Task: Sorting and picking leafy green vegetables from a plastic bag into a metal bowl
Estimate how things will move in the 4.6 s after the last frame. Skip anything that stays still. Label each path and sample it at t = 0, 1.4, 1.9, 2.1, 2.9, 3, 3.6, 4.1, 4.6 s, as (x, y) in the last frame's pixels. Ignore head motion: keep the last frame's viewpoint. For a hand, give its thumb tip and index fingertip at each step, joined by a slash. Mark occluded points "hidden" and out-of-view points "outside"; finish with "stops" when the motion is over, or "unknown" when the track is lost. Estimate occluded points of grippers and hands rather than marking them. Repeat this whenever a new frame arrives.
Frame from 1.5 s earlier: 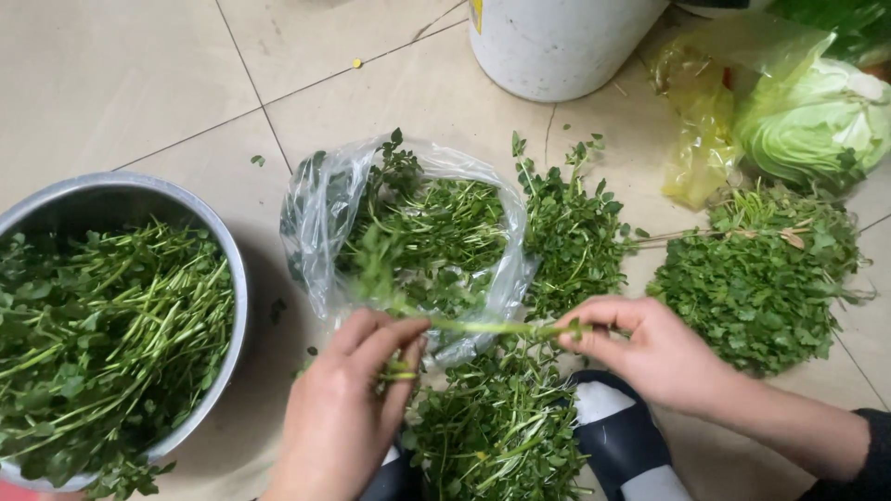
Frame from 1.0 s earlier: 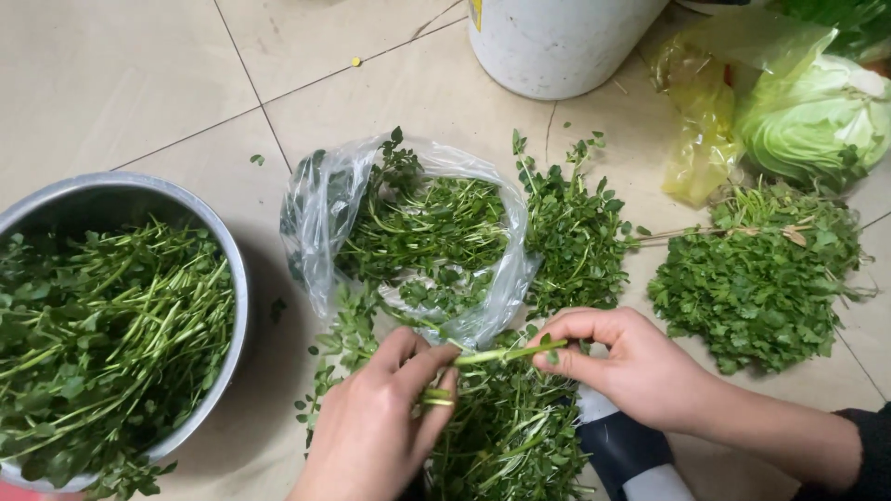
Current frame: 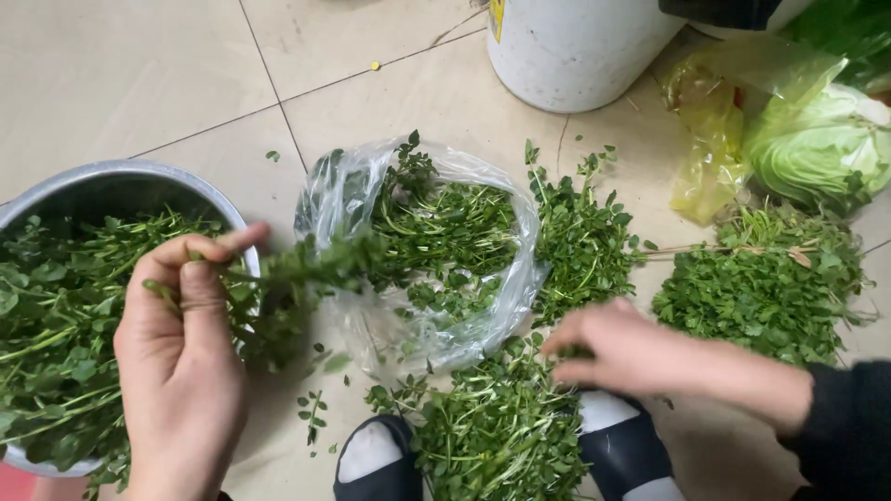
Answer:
bunch of leafy green stems: (265, 295) (394, 350) (381, 366) (360, 341) (373, 360) (373, 361) (382, 361) (395, 373) (393, 388)
thin green sprig: hidden (468, 313) (470, 344) hidden hidden hidden hidden hidden hidden
branched leafy green sprig: hidden hidden hidden hidden hidden hidden (466, 225) (481, 318) (493, 367)
left hand: (204, 261)/(228, 259) (419, 342)/(434, 308) (428, 356)/(433, 323) (378, 339)/(395, 299) (352, 368)/(395, 327) (350, 372)/(395, 328) (371, 364)/(404, 324) (431, 366)/(440, 342) (469, 385)/(484, 356)
right hand: (555, 380)/(541, 357) (532, 322)/(520, 321) (506, 354)/(498, 353) (522, 431)/(504, 401) (507, 255)/(514, 246) (507, 258)/(513, 249) (512, 207)/(506, 200) (535, 325)/(524, 340) (512, 375)/(519, 386)

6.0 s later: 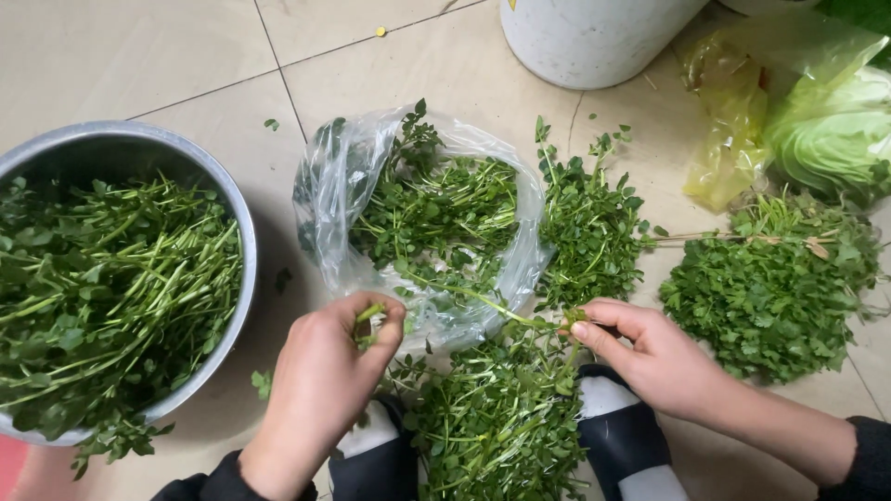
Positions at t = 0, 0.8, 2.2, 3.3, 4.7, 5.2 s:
bunch of leafy green stems: (365, 341) (372, 354) (279, 335) (298, 393) (352, 370) (356, 349)
branched leafy green sprig: (480, 299) (479, 300) (424, 337) hidden hidden hidden
left hand: (397, 322)/(401, 322) (416, 350)/(418, 337) (259, 266)/(271, 249) (340, 345)/(355, 330) (399, 365)/(423, 342) (434, 371)/(451, 328)
right hand: (574, 330)/(587, 355) (571, 334)/(576, 356) (539, 372)/(531, 387) (461, 224)/(466, 233) (541, 353)/(526, 341) (553, 356)/(531, 343)

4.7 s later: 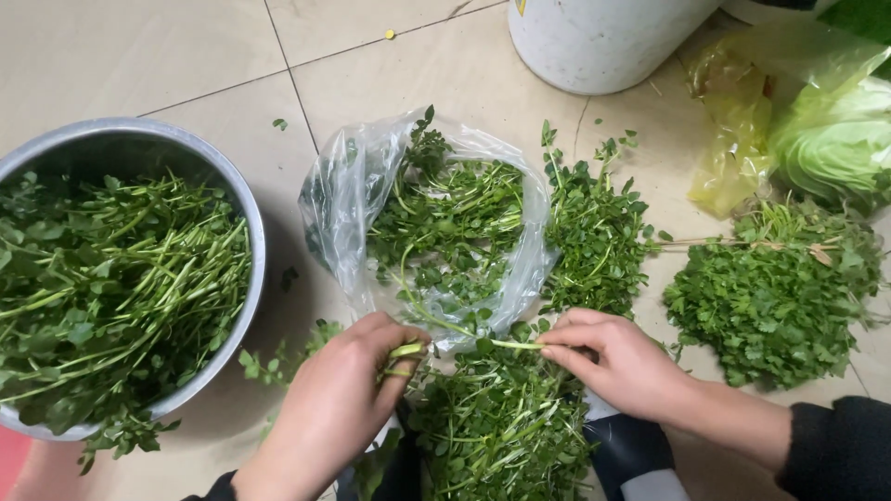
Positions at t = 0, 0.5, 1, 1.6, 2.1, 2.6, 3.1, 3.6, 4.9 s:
bunch of leafy green stems: (359, 369) (364, 348) (311, 291) (281, 363) (273, 412) (344, 380) (353, 353) (375, 360) (295, 374)
leafy green sprig: hidden hidden hidden hidden hidden (445, 292) (478, 316) (479, 329) hidden
left hand: (407, 364)/(429, 342) (441, 371)/(458, 329) (288, 260)/(309, 242) (247, 307)/(274, 276) (307, 365)/(324, 330) (392, 367)/(417, 337) (431, 383)/(469, 336) (454, 362)/(461, 330) (261, 334)/(306, 304)
right hand: (546, 355)/(530, 343) (560, 358)/(538, 345) (559, 439)/(529, 398) (490, 204)/(486, 203) (468, 219)/(469, 206) (518, 329)/(505, 310) (529, 365)/(522, 350) (511, 366)/(507, 355) (505, 216)/(499, 219)

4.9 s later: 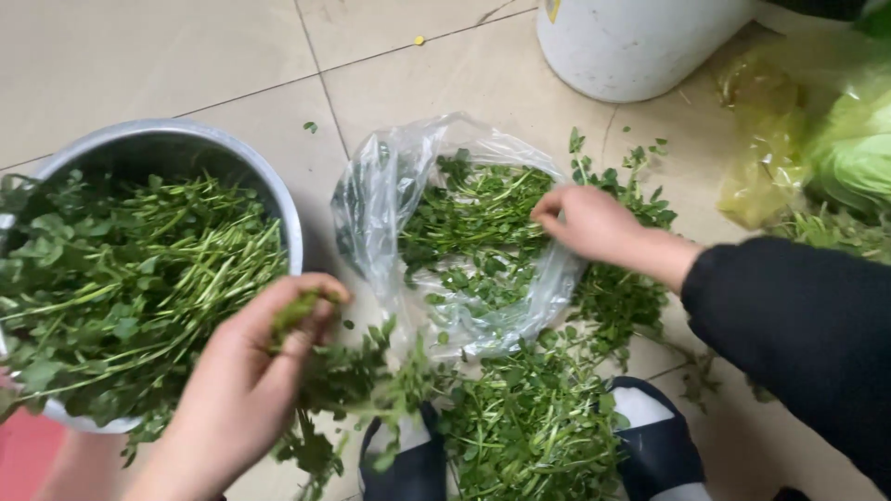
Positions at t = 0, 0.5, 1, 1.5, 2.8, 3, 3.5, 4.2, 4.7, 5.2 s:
bunch of leafy green stems: (341, 376) (319, 420) (337, 419) (364, 419) (431, 394) (430, 396) (430, 382) (405, 363) (397, 361) (409, 361)
left hand: (308, 335)/(351, 306) (299, 389)/(354, 360) (321, 390)/(374, 361) (356, 382)/(399, 361) (488, 406)/(498, 382) (494, 407)/(495, 385) (493, 392)/(499, 380) (510, 398)/(524, 369) (425, 402)/(454, 372) (461, 399)/(514, 346)
right hand: (538, 222)/(531, 225) (545, 184)/(534, 172) (534, 193)/(541, 181) (533, 241)/(538, 231) (570, 279)/(572, 272) (575, 278)/(577, 265) (604, 288)/(596, 281) (562, 440)/(561, 412) (559, 234)/(556, 229) (542, 347)/(531, 349)

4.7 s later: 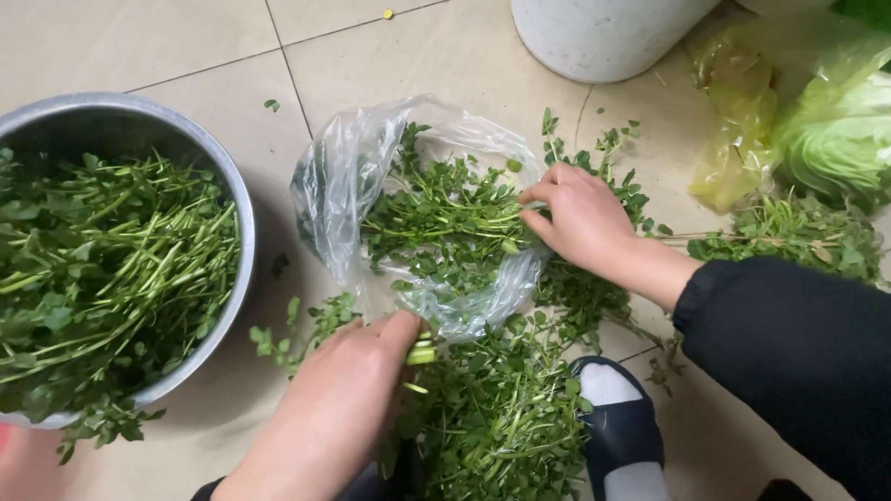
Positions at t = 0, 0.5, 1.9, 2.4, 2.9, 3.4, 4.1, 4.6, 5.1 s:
bunch of leafy green stems: (348, 348) (354, 348) (339, 342) (342, 345) (326, 349) (342, 350) (341, 352) (339, 352) (391, 354)
leafy green sprig: hidden hidden hidden (466, 228) (454, 266) (459, 364) (463, 367) hidden hidden
left hand: (378, 389)/(408, 358) (410, 385)/(464, 331) (385, 378)/(419, 340) (387, 385)/(424, 347) (388, 373)/(420, 335) (417, 382)/(462, 336) (413, 396)/(439, 380) (400, 398)/(441, 386) (349, 366)/(407, 326)
right hand: (522, 217)/(521, 211) (500, 331)/(489, 334) (519, 254)/(529, 228) (516, 264)/(525, 246) (506, 315)/(497, 320) (517, 382)/(508, 373) (480, 383)/(479, 371) (488, 383)/(497, 394) (529, 258)/(527, 249)

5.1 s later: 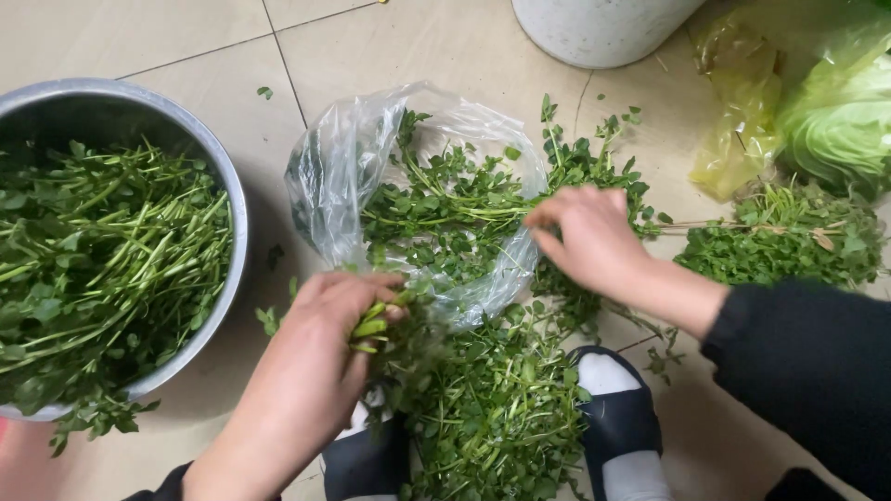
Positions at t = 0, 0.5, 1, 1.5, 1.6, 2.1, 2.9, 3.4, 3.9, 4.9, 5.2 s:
bunch of leafy green stems: (387, 341) (402, 373) (362, 349) (341, 334) (342, 336) (342, 327) (321, 321) (293, 299) (272, 341) (315, 357) (328, 343)
leafy green sprig: hidden (457, 201) (449, 272) (445, 314) (442, 318) (432, 332) hidden hidden hidden hidden hidden
left hand: (345, 353)/(403, 313) (390, 365)/(418, 340) (368, 350)/(406, 314) (375, 367)/(431, 307) (374, 363)/(429, 311) (404, 369)/(438, 330) (360, 347)/(425, 297) (227, 333)/(288, 248) (345, 361)/(387, 305) (344, 369)/(405, 318) (340, 362)/(385, 328)
right hand: (527, 245)/(526, 236) (509, 236)/(517, 238) (530, 335)/(526, 339) (523, 370)/(518, 366) (522, 363)/(520, 361) (480, 353)/(472, 338) (501, 270)/(492, 277) (506, 285)/(500, 287) (476, 296)/(476, 294) (514, 410)/(520, 388) (500, 226)/(493, 211)

